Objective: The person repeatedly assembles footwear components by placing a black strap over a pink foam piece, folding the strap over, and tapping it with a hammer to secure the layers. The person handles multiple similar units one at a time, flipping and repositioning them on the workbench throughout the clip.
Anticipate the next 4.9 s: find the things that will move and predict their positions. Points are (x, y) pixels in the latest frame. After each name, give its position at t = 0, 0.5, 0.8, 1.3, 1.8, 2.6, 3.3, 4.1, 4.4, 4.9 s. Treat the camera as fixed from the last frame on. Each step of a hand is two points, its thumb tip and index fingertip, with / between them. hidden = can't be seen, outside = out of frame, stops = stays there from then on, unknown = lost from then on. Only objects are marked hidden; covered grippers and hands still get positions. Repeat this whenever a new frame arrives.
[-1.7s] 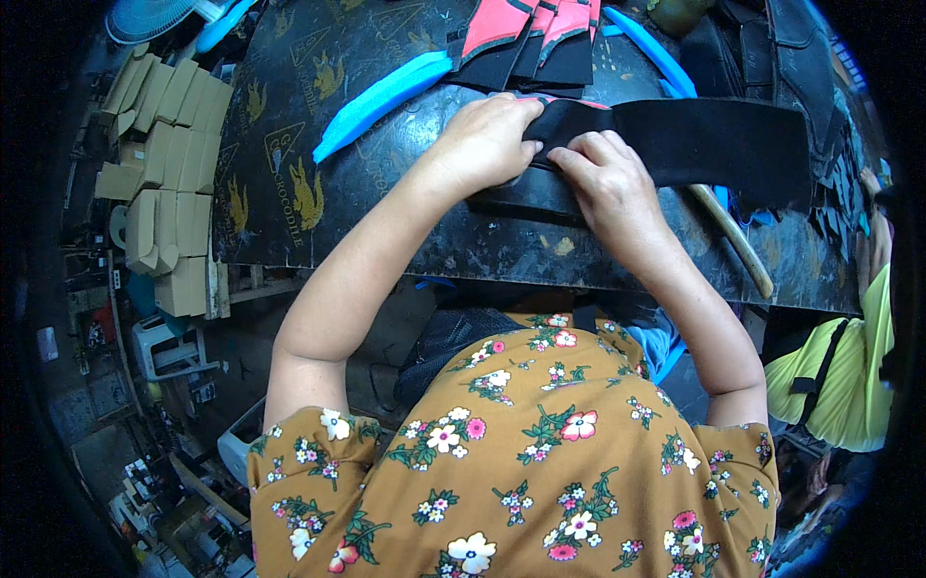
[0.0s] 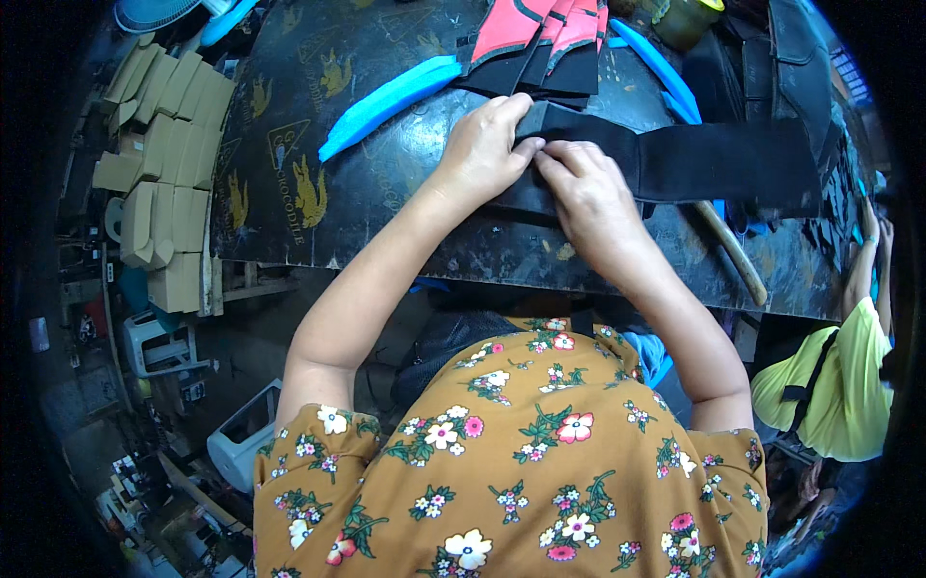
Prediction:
black shoe upper with pink lining: (639, 162) (639, 159) (639, 163) (634, 164) (602, 128) (594, 132) (591, 111) (574, 144) (580, 176) (572, 196)
wooden-handled hammer: (719, 234) (719, 234) (719, 234) (719, 234) (711, 212) (670, 191) (646, 207) (761, 184) (670, 207) (691, 194)
left hand: (536, 143)/(524, 111) (494, 95)/(485, 96) (498, 87)/(489, 70) (496, 99)/(482, 63) (584, 139)/(567, 106) (574, 125)/(569, 106) (560, 98)/(552, 93) (542, 137)/(536, 121) (542, 180)/(564, 156) (546, 218)/(560, 199)
right hand: (560, 187)/(541, 158) (537, 177)/(540, 154) (528, 159)/(538, 151) (507, 210)/(497, 151) (701, 208)/(706, 181) (660, 210)/(673, 186) (641, 227)/(653, 212) (699, 212)/(713, 175) (647, 219)/(658, 199) (659, 209)/(673, 192)

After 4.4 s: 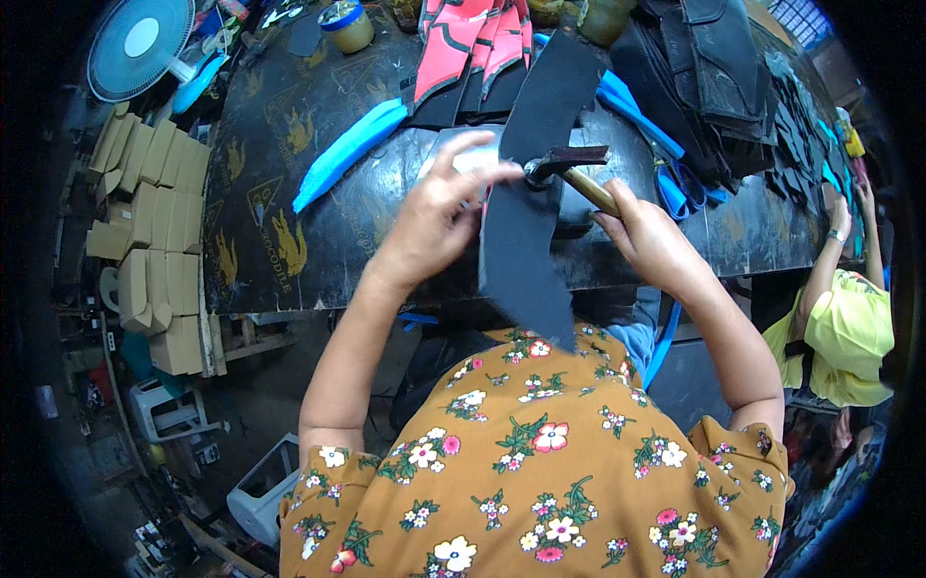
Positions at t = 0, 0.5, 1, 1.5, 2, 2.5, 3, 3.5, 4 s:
black shoe upper with pink lining: (524, 191) (520, 211) (513, 234) (504, 241) (497, 241) (518, 221) (528, 204) (538, 186) (342, 98)
wooden-handled hammer: (596, 195) (595, 179) (640, 143) (601, 167) (642, 127) (604, 174) (619, 173) (633, 161) (686, 133)
left hand: (490, 202)/(504, 175) (500, 236)/(508, 216) (483, 252)/(480, 236) (473, 249)/(468, 231) (470, 248)/(468, 228) (498, 247)/(497, 224) (484, 235)/(507, 222) (491, 233)/(520, 222) (367, 146)/(353, 68)
right hand: (601, 217)/(609, 195) (607, 203)/(618, 184) (612, 188)/(617, 156) (609, 190)/(620, 169) (627, 156)/(636, 140) (612, 198)/(622, 179) (629, 202)/(638, 181) (627, 202)/(637, 174) (681, 164)/(676, 158)

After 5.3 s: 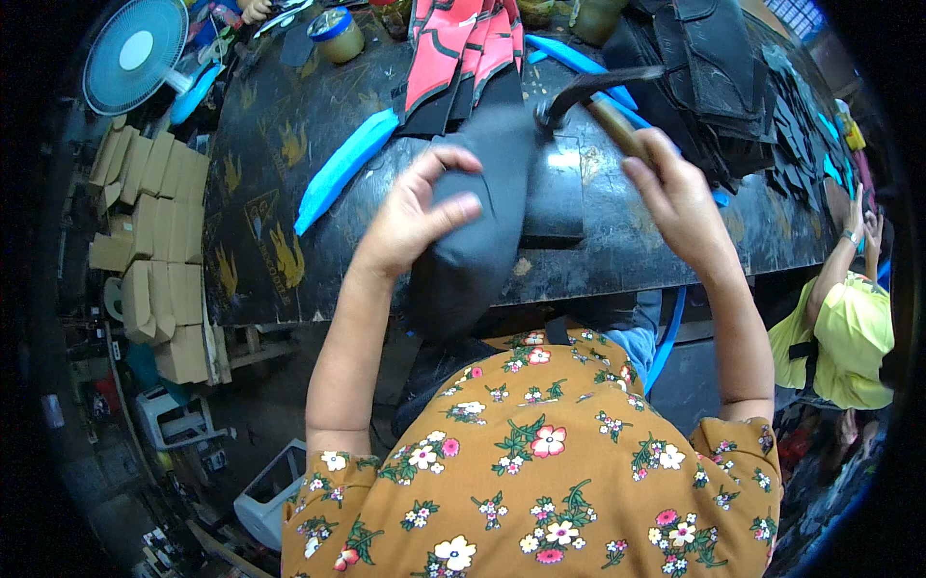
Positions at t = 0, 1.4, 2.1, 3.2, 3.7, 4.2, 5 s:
black shoe upper with pink lining: (477, 217) (483, 132) (714, 41) (734, 46) stops
wooden-handled hammer: (619, 133) (663, 194) (657, 228) stops
black shoe upper with pink lining: (437, 52) (437, 52) (447, 14) (379, 48) (506, 133) (510, 100) (494, 198)
left hand: (470, 196)/(465, 161) (421, 79)/(405, 64) (426, 32)/(417, 16) outside (539, 160)/(477, 99) (434, 95)/(454, 70) (360, 175)/(349, 163)
right hand: (629, 165)/(635, 154) (618, 195)/(631, 124) (736, 4)/outside (484, 45)/(460, 31) (519, 129)/(513, 118) (585, 104)/(558, 94) (534, 271)/(525, 227)

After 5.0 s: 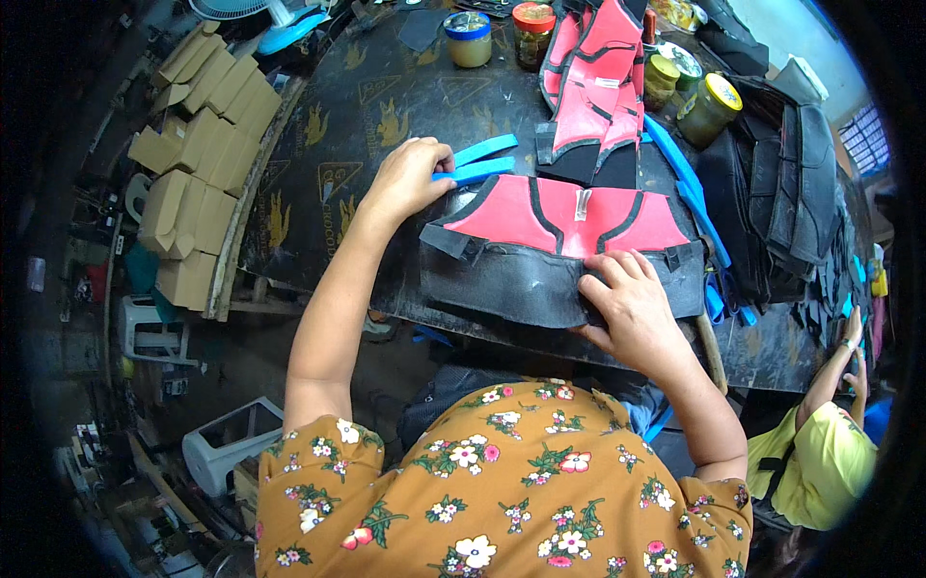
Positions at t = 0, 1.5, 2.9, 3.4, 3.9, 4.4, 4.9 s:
black shoe upper with pink lining: (572, 253) (574, 260) (572, 248) (574, 247) (576, 248) (575, 245) (585, 218)
blue foam strip: (441, 173) (572, 249) (579, 238) (578, 236) (581, 241) (577, 242) hidden
left hand: (451, 183)/(444, 167) (540, 250)/(555, 221) (548, 233)/(555, 223) (548, 220)/(566, 215) (552, 237)/(554, 231) (533, 255)/(546, 238) (556, 230)/(565, 210)
right hand: (585, 329)/(592, 289) (610, 260)/(589, 236) (599, 249)/(594, 231) (606, 246)/(603, 225) (606, 252)/(598, 241) (608, 286)/(603, 249) (598, 241)/(597, 210)

